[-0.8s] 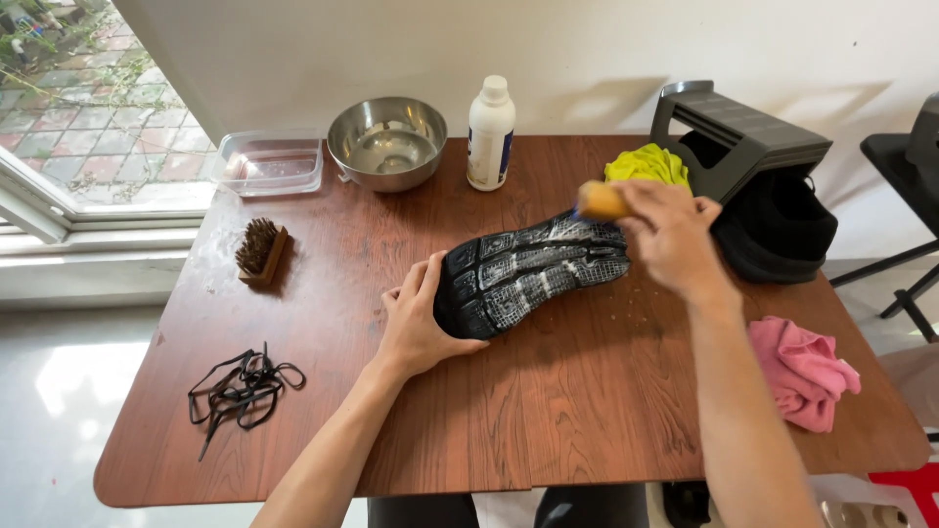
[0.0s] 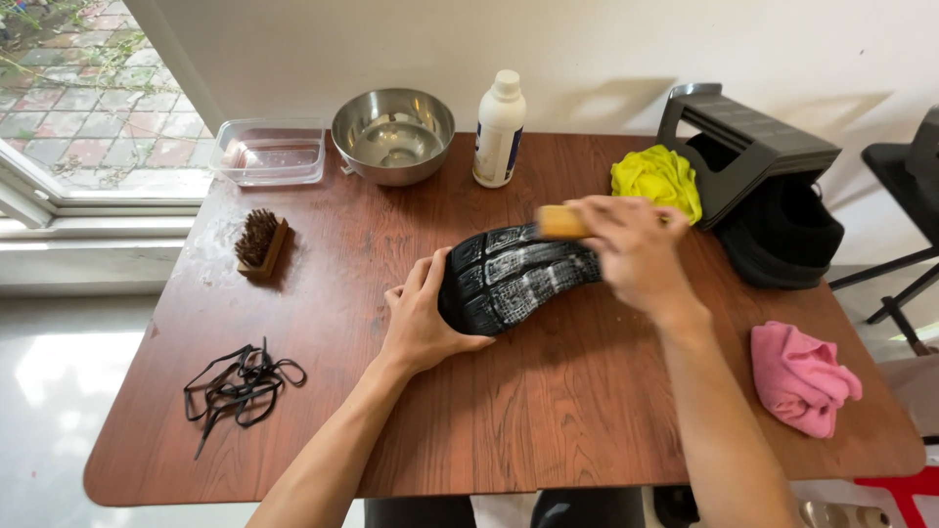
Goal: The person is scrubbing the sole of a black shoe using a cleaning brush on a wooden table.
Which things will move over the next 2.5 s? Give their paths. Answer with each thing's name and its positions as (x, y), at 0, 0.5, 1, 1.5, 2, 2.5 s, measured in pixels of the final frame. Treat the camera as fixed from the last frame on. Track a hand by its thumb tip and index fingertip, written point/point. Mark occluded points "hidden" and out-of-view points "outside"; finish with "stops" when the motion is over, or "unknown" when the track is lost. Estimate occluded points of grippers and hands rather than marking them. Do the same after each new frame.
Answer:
wooden scrub brush with blue bristles: (574, 223) (595, 215) (618, 196) (633, 191) (628, 189) (578, 213)
right hand: (577, 240)/(576, 208) (598, 232)/(598, 202) (619, 211)/(624, 183) (645, 205)/(641, 173) (641, 198)/(634, 173) (584, 223)/(573, 193)

